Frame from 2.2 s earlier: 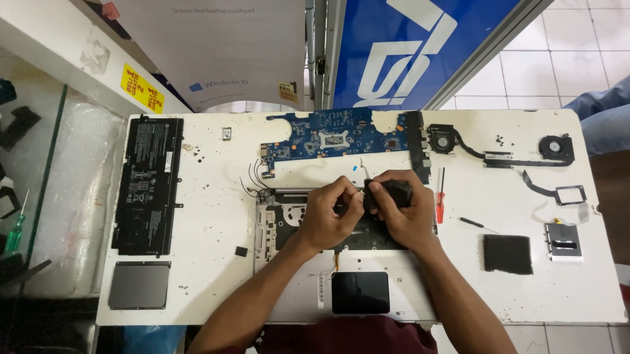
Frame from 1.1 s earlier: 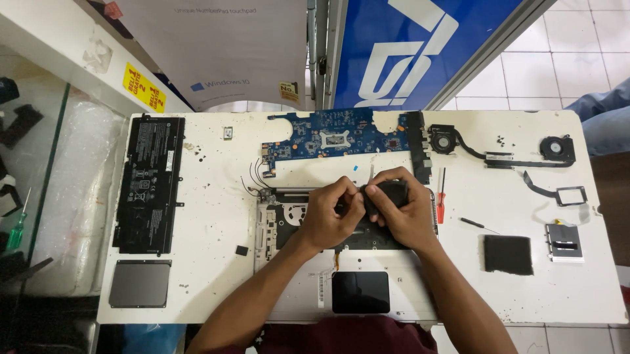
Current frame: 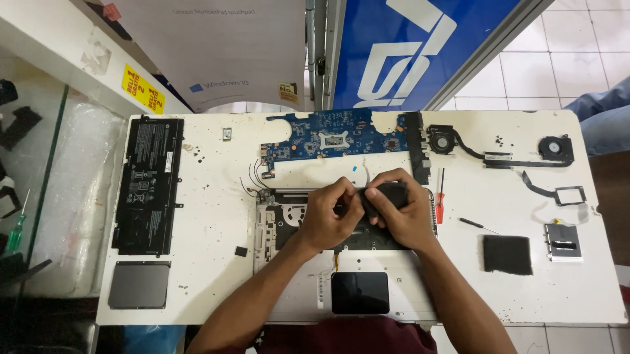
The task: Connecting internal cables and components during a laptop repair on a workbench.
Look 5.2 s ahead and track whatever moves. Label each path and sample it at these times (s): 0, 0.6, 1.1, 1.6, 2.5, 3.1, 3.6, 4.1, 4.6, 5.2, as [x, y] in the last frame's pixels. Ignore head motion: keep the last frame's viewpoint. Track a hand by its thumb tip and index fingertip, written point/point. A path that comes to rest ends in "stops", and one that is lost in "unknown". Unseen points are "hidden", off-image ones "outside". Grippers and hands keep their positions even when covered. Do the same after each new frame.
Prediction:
right hand: [365, 190]/[367, 185] [365, 192]/[367, 187] [380, 181]/[382, 177] [368, 189]/[370, 184] [364, 197]/[365, 190] [367, 189]/[370, 184] [365, 194]/[367, 189] [376, 182]/[377, 178] [370, 188]/[371, 183] [367, 191]/[370, 186]

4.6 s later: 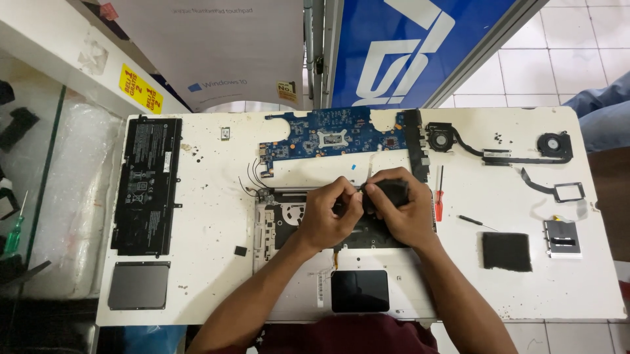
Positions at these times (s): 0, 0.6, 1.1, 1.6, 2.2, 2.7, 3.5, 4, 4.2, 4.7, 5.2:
black foam sponge: [391, 194] [392, 196] [394, 195] [403, 191] [401, 188] [389, 197] [395, 187] [387, 197] [394, 190] [389, 194] [397, 192]
right hand: [368, 186]/[369, 181] [365, 189]/[368, 184] [366, 189]/[369, 184] [381, 178]/[383, 173] [381, 178]/[380, 173] [365, 192]/[365, 188] [377, 177]/[375, 174] [363, 195]/[363, 191] [374, 182]/[372, 178] [366, 188]/[367, 184] [374, 184]/[374, 180]

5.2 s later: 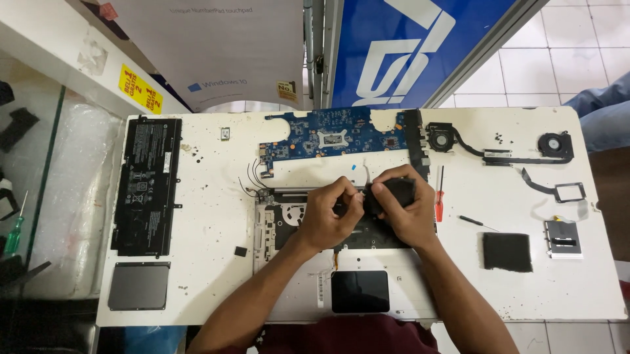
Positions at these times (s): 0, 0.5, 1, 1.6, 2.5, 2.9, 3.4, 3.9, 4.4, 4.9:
left hand: [362, 194]/[357, 207] [363, 195]/[357, 206] [364, 196]/[359, 208] [364, 198]/[357, 209] [366, 202]/[362, 210] [368, 200]/[363, 207] [375, 192]/[375, 194] [371, 195]/[373, 190] [369, 193]/[368, 191] [371, 199]/[367, 189]
right hand: [375, 184]/[375, 180] [374, 179]/[374, 175] [366, 186]/[368, 181] [368, 189]/[367, 185] [368, 189]/[369, 185] [379, 182]/[378, 179] [385, 178]/[386, 174] [382, 181]/[383, 177] [382, 179]/[381, 173] [371, 183]/[371, 178]

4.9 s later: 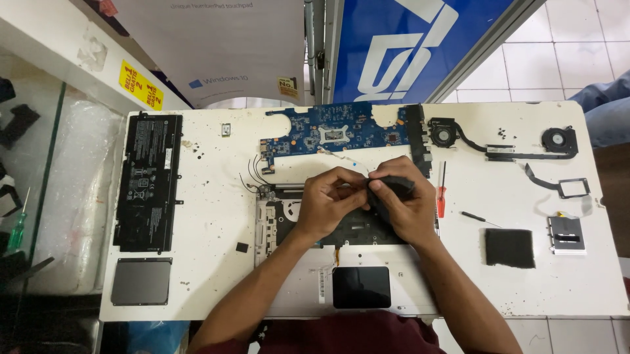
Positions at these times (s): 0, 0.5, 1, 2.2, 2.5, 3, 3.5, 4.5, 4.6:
left hand: [372, 194]/[367, 184] [374, 194]/[366, 191] [375, 194]/[365, 198] [365, 188]/[355, 196] stops
right hand: [371, 178]/[372, 173] [375, 181]/[378, 177] [382, 181]/[383, 181] [386, 169]/[382, 172] [378, 174]/[378, 174] [372, 184]/[371, 183] [385, 173]/[384, 172] [383, 180]/[382, 180] [378, 186]/[377, 186]

